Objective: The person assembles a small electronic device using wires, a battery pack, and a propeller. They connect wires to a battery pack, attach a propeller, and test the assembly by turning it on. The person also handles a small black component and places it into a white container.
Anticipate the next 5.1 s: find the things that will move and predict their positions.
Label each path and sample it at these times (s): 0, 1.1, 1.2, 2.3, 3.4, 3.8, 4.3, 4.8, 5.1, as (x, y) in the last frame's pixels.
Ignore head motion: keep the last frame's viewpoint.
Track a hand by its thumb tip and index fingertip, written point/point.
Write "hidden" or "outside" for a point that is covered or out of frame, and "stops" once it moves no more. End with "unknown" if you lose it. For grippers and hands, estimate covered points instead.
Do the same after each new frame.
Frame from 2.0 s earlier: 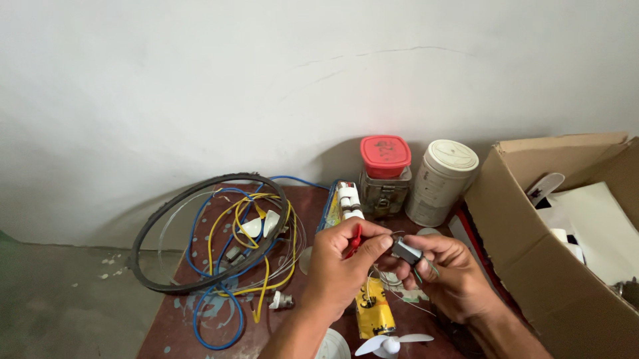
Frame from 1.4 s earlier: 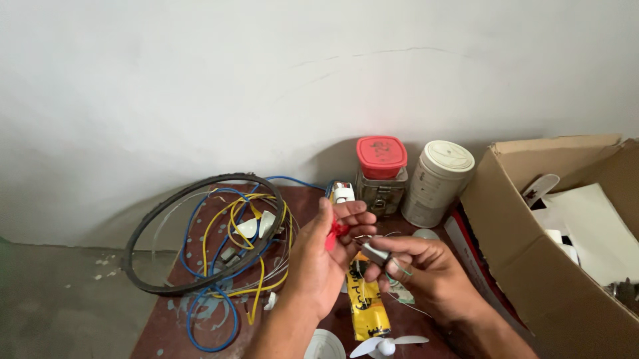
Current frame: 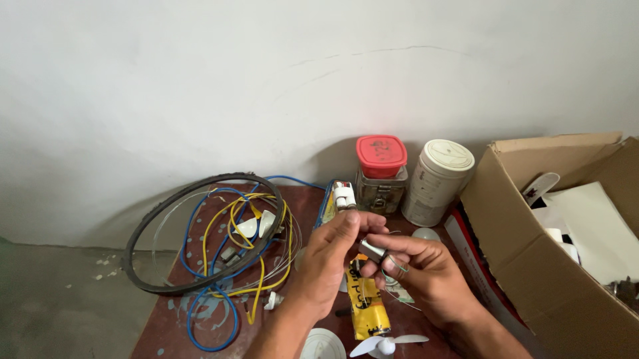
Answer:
small dark battery pack with wire leads: (372, 250) (379, 245) (379, 245) (390, 235) (397, 245) (392, 250) (393, 247) (391, 248) (383, 258)
left hand: (349, 215)/(380, 226) (345, 226)/(355, 218) (343, 224)/(352, 217) (341, 220)/(346, 209) (387, 252)/(396, 231) (384, 255)/(392, 229) (388, 260)/(392, 231) (343, 223)/(347, 214) (329, 228)/(334, 224)
right hand: (387, 263)/(370, 241) (392, 259)/(379, 234) (393, 259)/(378, 233) (403, 247)/(390, 223) (411, 259)/(394, 236) (406, 265)/(394, 238) (414, 246)/(389, 242) (394, 247)/(378, 240) (386, 255)/(374, 251)

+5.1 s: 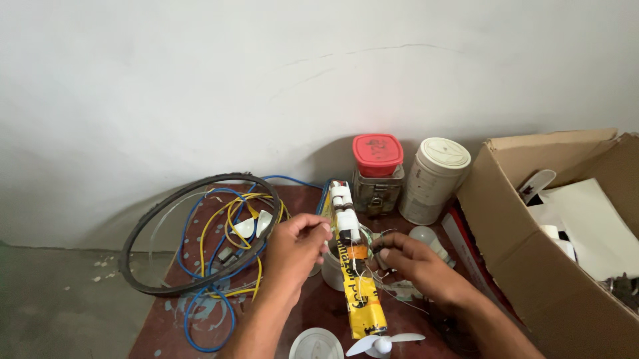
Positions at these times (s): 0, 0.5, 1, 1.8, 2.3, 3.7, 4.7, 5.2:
small dark battery pack with wire leads: (380, 257) (388, 248) (393, 236) (390, 243) stops
left hand: (326, 228)/(331, 224) (331, 231)/(333, 227) (338, 234)/(337, 229) stops
right hand: (383, 254)/(371, 250) (376, 253)/(371, 250) (379, 239)/(380, 241) (373, 242)/(369, 240) (370, 242)/(366, 241) (369, 246)/(370, 243) (369, 245)/(371, 237) (370, 244)/(373, 238)

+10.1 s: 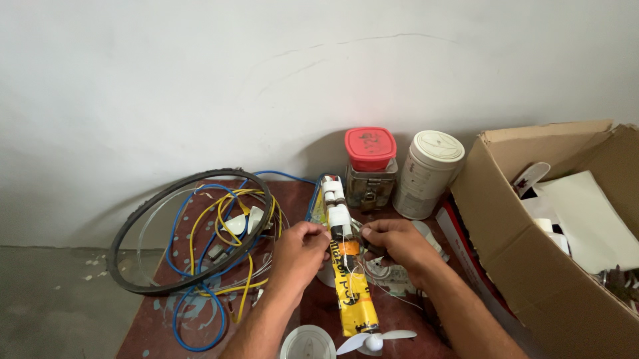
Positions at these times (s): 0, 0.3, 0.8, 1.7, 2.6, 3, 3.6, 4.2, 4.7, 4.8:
small dark battery pack with wire leads: hidden hidden hidden hidden (385, 247) (391, 252) (367, 243) (374, 247) (394, 279) (391, 282)
left hand: (328, 235)/(330, 235) (329, 235)/(330, 235) (329, 235)/(330, 234) (330, 235)/(331, 234) (322, 228)/(323, 226) (324, 229)/(324, 229) (357, 238)/(357, 235) (352, 235)/(351, 234) (336, 265)/(336, 256) (339, 265)/(341, 254)
right hand: (366, 232)/(359, 236) (362, 232)/(358, 237) (363, 234)/(359, 240) (364, 232)/(361, 240) (381, 226)/(372, 234) (389, 236)/(381, 234) (367, 255)/(364, 232) (371, 253)/(364, 239) (372, 261)/(369, 263) (371, 261)/(366, 263)

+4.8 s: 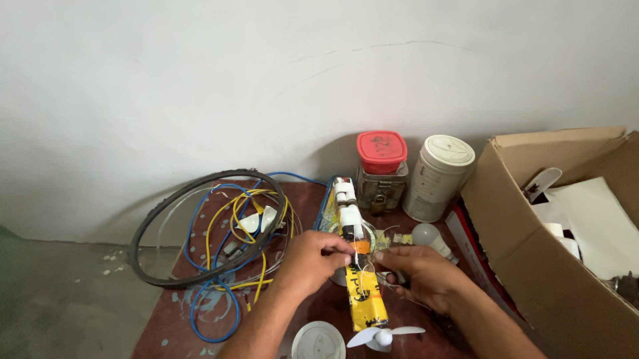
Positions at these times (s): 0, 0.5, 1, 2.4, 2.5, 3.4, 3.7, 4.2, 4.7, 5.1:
small dark battery pack with wire leads: (398, 277) (395, 279) (394, 280) (394, 280) (395, 279) (397, 274) (418, 256) (415, 254) (404, 257) (404, 257)
left hand: (349, 259)/(351, 249) (351, 256)/(352, 245) (349, 253)/(351, 244) (349, 262)/(352, 248) (349, 263)/(352, 249) (348, 262)/(350, 248) (334, 238)/(332, 236) stops
right hand: (380, 257)/(375, 259) (373, 256)/(373, 264) (372, 257)/(375, 265) (368, 255)/(372, 265) (368, 256)/(373, 264) (376, 247)/(378, 258) (421, 257)/(415, 244) (420, 254)/(416, 244) (425, 252)/(425, 238) (424, 256)/(433, 226)

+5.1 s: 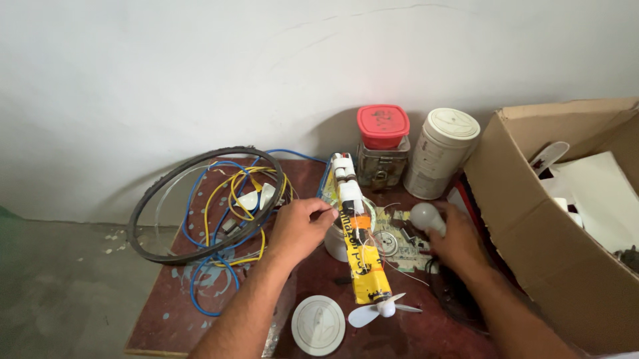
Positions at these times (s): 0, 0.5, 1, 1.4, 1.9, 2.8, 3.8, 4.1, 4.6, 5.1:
white light bulb: (427, 218) (424, 215) (434, 207) (425, 208) (426, 214) (432, 180) (429, 204) (422, 208) (427, 205) (427, 205)
left hand: (335, 212)/(331, 211) (331, 206)/(329, 204) (311, 216)/(312, 214) (288, 266)/(291, 256) (306, 241)/(297, 236) (313, 196)/(309, 198) (314, 195)/(309, 199) (315, 198)/(309, 202) (346, 231)/(347, 222) (357, 242)/(358, 227)
right hand: (428, 233)/(437, 203) (424, 231)/(437, 209) (432, 224)/(438, 202) (428, 232)/(430, 217) (433, 237)/(445, 214) (436, 203)/(425, 208) (432, 224)/(443, 218) (435, 229)/(446, 212) (393, 226)/(388, 219) (382, 251)/(375, 222)

